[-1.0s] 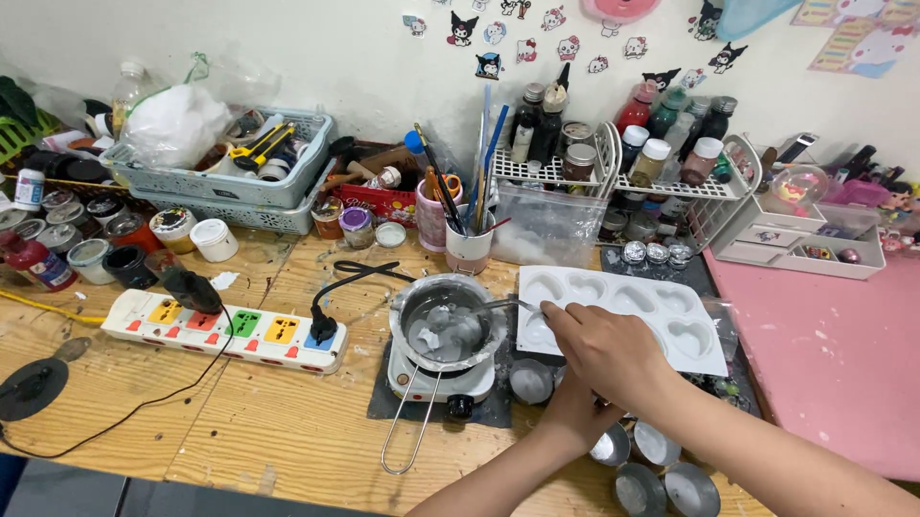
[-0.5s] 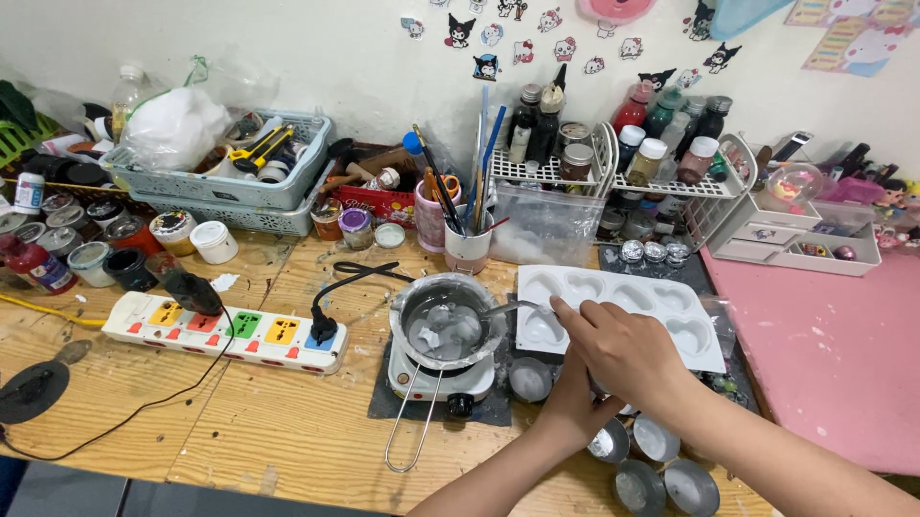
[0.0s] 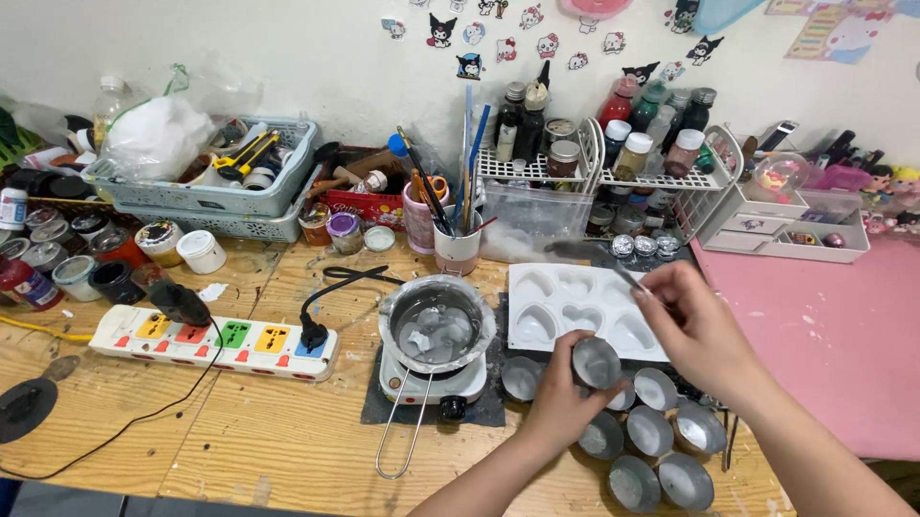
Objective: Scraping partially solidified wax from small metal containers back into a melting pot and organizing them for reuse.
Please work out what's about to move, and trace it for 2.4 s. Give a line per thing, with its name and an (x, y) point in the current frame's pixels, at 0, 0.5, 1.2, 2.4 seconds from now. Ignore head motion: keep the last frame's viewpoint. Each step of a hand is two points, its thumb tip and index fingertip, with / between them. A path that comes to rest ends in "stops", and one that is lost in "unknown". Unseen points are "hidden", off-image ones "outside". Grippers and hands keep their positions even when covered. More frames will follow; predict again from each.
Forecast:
metal spoon: (634, 283) (669, 349) (694, 313) (655, 392)
left hand: (627, 388)/(590, 333) (617, 373)/(576, 324) (618, 373)/(583, 320) (610, 379)/(587, 323)
right hand: (639, 300)/(644, 289) (699, 379)/(691, 370) (696, 346)/(680, 342) (614, 372)/(618, 358)

